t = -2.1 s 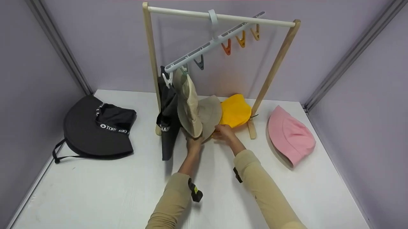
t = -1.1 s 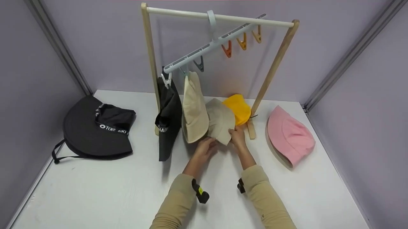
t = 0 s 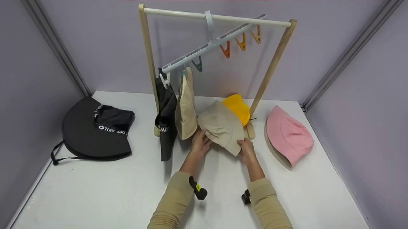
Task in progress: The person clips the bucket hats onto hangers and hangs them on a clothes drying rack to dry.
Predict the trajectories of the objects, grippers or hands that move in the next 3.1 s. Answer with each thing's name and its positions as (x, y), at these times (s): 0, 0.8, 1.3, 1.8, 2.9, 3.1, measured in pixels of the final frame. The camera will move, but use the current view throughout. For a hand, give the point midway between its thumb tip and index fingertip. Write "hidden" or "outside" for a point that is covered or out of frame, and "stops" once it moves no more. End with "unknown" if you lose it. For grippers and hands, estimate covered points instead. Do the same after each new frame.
gray-beige bucket hat: (221, 125) (218, 126) (215, 126) (212, 122) (211, 129) (210, 129)
left hand: (203, 129) (204, 118) (206, 116) (211, 116) (204, 115) (203, 116)
right hand: (236, 139) (231, 139) (223, 131) (216, 121) (203, 74) (200, 63)

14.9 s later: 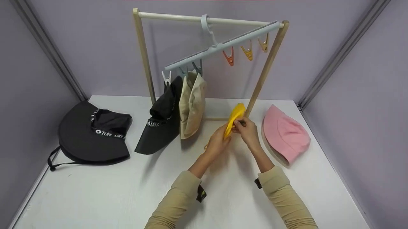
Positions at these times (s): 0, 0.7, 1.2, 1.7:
yellow bucket hat: (234, 120) (226, 130) (224, 133) hidden
left hand: (229, 129) (225, 124) (222, 125) unknown
right hand: (233, 120) (229, 116) (228, 98) unknown

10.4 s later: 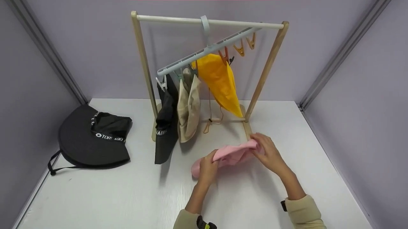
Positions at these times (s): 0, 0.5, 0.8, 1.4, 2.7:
pink bucket hat: (231, 156) (238, 159) (239, 159) (242, 160) hidden
left hand: (220, 154) (223, 152) (232, 145) (238, 144) unknown

